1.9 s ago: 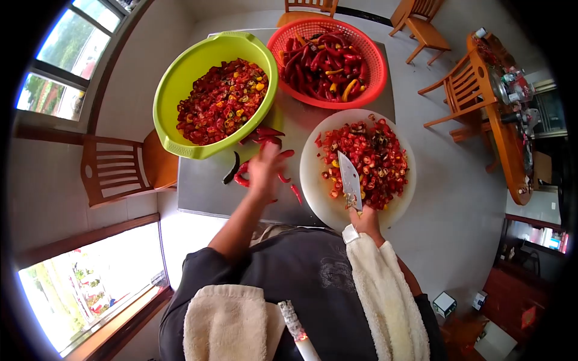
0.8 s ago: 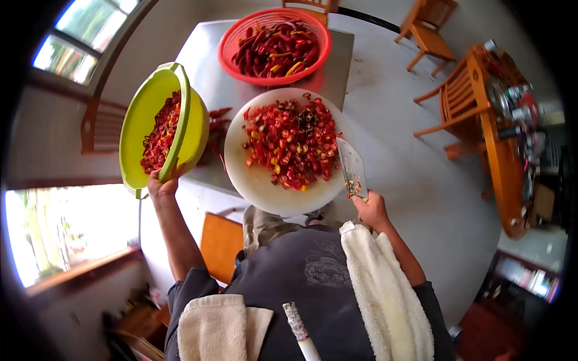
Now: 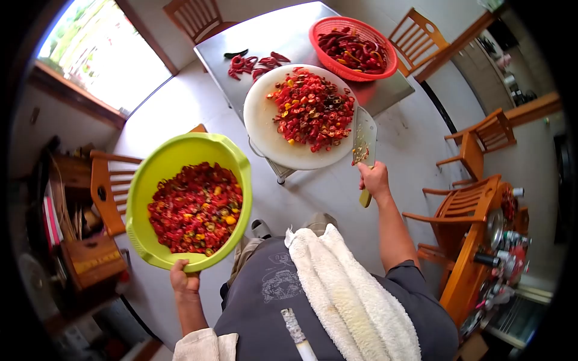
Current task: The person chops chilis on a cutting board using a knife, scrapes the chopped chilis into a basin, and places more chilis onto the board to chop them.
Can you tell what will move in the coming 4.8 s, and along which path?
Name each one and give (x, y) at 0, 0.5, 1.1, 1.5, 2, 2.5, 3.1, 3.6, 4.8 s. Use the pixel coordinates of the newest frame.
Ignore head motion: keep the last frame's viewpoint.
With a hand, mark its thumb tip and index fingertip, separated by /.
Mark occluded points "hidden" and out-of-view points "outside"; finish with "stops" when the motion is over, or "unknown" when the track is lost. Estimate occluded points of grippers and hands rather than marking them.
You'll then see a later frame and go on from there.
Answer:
green plastic basin: (189, 201) (320, 248) (354, 203) (354, 189) (358, 176) (353, 174) stops
cleaver knife: (365, 144) (388, 128) (363, 92) (352, 105) (355, 143) (342, 82) (341, 109) hidden (345, 166)
pile of chopped chilis: (312, 108) (312, 108) (312, 108) (312, 115) (317, 118) (309, 112) (325, 112) (335, 102) (335, 102)
left hand: (185, 260)/(183, 251) (318, 290)/(312, 284) (356, 244)/(351, 241) (363, 224)/(358, 223) (364, 212)/(358, 212) (362, 212)/(356, 211) (360, 210)/(354, 209) stops
right hand: (359, 164)/(361, 171) (393, 146)/(394, 148) (372, 103)/(373, 101) (364, 116)/(364, 118) (380, 149)/(379, 147) (355, 92)/(355, 90) (364, 113)/(361, 113) (384, 139)/(382, 137) (355, 144)/(354, 144)

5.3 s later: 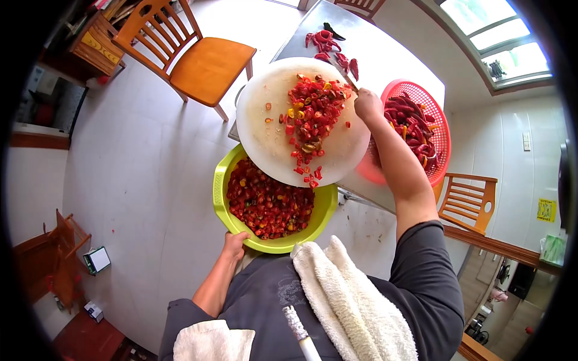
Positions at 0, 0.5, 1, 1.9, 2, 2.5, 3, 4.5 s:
cleaver knife: (345, 77) (330, 93) (311, 140) (342, 135) (323, 147) (358, 113) (318, 73) (292, 192)
pile of chopped chilis: (314, 114) (306, 117) (293, 147) (287, 125) (287, 126) (283, 122) (282, 122) (270, 197)
right hand: (361, 97)/(359, 94) (349, 109)/(345, 108) (330, 163)/(330, 163) (352, 159)/(353, 159) (343, 175)/(343, 174) (355, 138)/(358, 140) (333, 88)/(332, 86) (314, 214)/(316, 210)

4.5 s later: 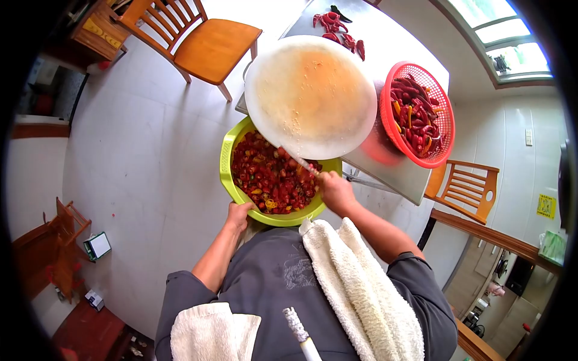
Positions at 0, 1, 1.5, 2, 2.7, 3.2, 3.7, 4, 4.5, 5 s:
green plastic basin: (279, 171) (281, 193) (303, 243) (275, 323) outside outside outside stops
cleaver knife: (301, 162) (343, 229) (315, 329) outside outside outside (320, 315) (339, 301) (361, 296) (385, 277)
pile of chopped chilis: (276, 171) (291, 204) (309, 273) (278, 355) outside outside outside outside hidden hidden
left hand: (253, 206)/(252, 200) (255, 213)/(256, 207) (271, 270)/(279, 260) (272, 359)/(282, 354) outside (264, 340)/(262, 333) (319, 160)/(318, 166) (376, 134)/(374, 138) (425, 115)/(431, 89) (419, 128)/(429, 105)
right hand: (322, 185)/(324, 182) (330, 241)/(330, 241) (299, 331)/(300, 327) outside outside outside (304, 317)/(304, 313) (325, 301)/(324, 297) (349, 298)/(348, 295) (374, 282)/(372, 279)

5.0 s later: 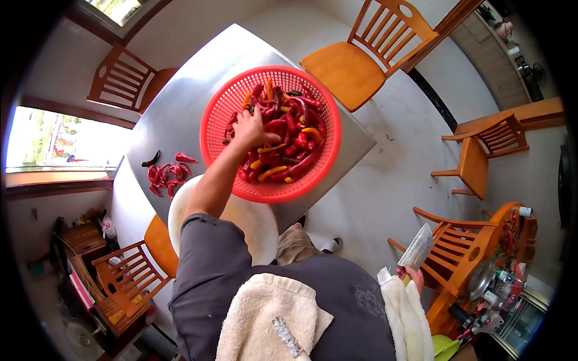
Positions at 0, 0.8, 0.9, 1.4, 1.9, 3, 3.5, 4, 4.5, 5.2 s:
cleaver knife: (416, 248) (410, 244) (411, 244) (408, 247) (408, 239) (324, 279) (279, 259) (273, 260) (254, 247) (240, 230)
handful of whole red chilis: hidden hidden hidden (265, 127) (240, 134) (217, 235) (218, 232) (213, 243) (217, 232) (215, 228)
left hand: (277, 141)/(253, 105) (276, 142)/(262, 109) (283, 143)/(259, 111) (269, 147)/(258, 119) (246, 145)/(246, 121) (217, 247)/(212, 218) (229, 237)/(206, 204) (230, 247)/(234, 218) (228, 243)/(224, 215) (226, 237)/(225, 215)
right hand: (408, 267)/(407, 262) (404, 262)/(402, 260) (404, 263)/(402, 261) (403, 264)/(400, 261) (403, 257)/(400, 254) (320, 298)/(320, 292) (274, 278)/(276, 275) (266, 276)/(268, 274) (253, 268)/(259, 266) (249, 254)/(253, 251)

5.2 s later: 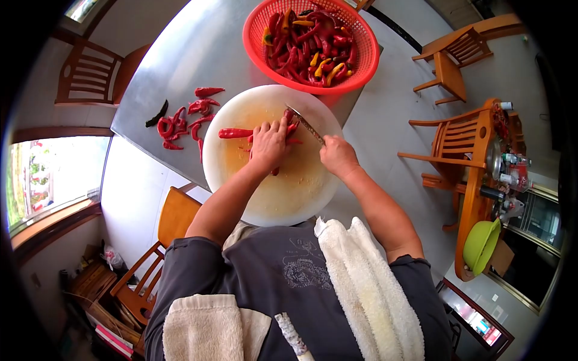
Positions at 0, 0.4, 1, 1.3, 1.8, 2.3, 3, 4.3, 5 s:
cleaver knife: (306, 125) (300, 119) (303, 119) (297, 122) (300, 117) (285, 118) (296, 131) (289, 133) (300, 132)
handful of whole red chilis: (274, 137) (272, 134) (272, 134) (271, 135) (271, 135) (269, 136) (269, 139) (267, 143) (267, 152)
left hand: (289, 144)/(284, 115) (287, 143)/(283, 116) (288, 144)/(284, 117) (287, 144)/(283, 117) (288, 141)/(281, 120) (287, 142)/(280, 121) (280, 139)/(275, 127) (280, 151)/(268, 126) (272, 125)/(259, 121)
right hand: (326, 147)/(327, 145) (321, 139)/(322, 139) (324, 140)/(326, 140) (319, 143)/(319, 143) (319, 139)/(321, 140) (308, 137)/(308, 136) (321, 151)/(320, 152) (310, 156)/(310, 156) (311, 157)/(313, 155)

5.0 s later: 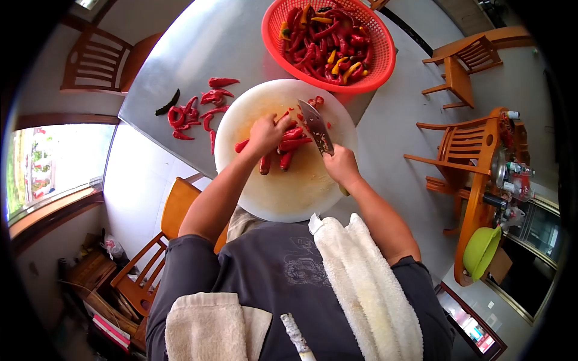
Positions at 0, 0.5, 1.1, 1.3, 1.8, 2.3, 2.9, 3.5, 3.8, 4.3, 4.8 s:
cleaver knife: (316, 128) (320, 135) (321, 136) (324, 135) (323, 133) (315, 132) (308, 132) (294, 124) (306, 127) (295, 134) (301, 130)
single red chili: (283, 118) (270, 115) (230, 115) (187, 112) stops
left hand: (288, 120)/(275, 115) (271, 104)/(273, 109) (229, 104)/(230, 101) (202, 96)/(195, 94) (293, 155)/(280, 111) (298, 142)/(282, 109) (294, 148)/(281, 120) (294, 147)/(280, 121) (294, 150)/(271, 118) (291, 149)/(275, 123) (293, 154)/(269, 123)
right hand: (326, 154)/(327, 153) (329, 159)/(330, 160) (328, 162)/(331, 163) (329, 161)/(331, 163) (330, 159)/(333, 159) (327, 157)/(330, 157) (326, 158)/(327, 158) (311, 150)/(313, 149) (323, 153)/(325, 153) (313, 158)/(317, 158) (318, 157)/(320, 156)

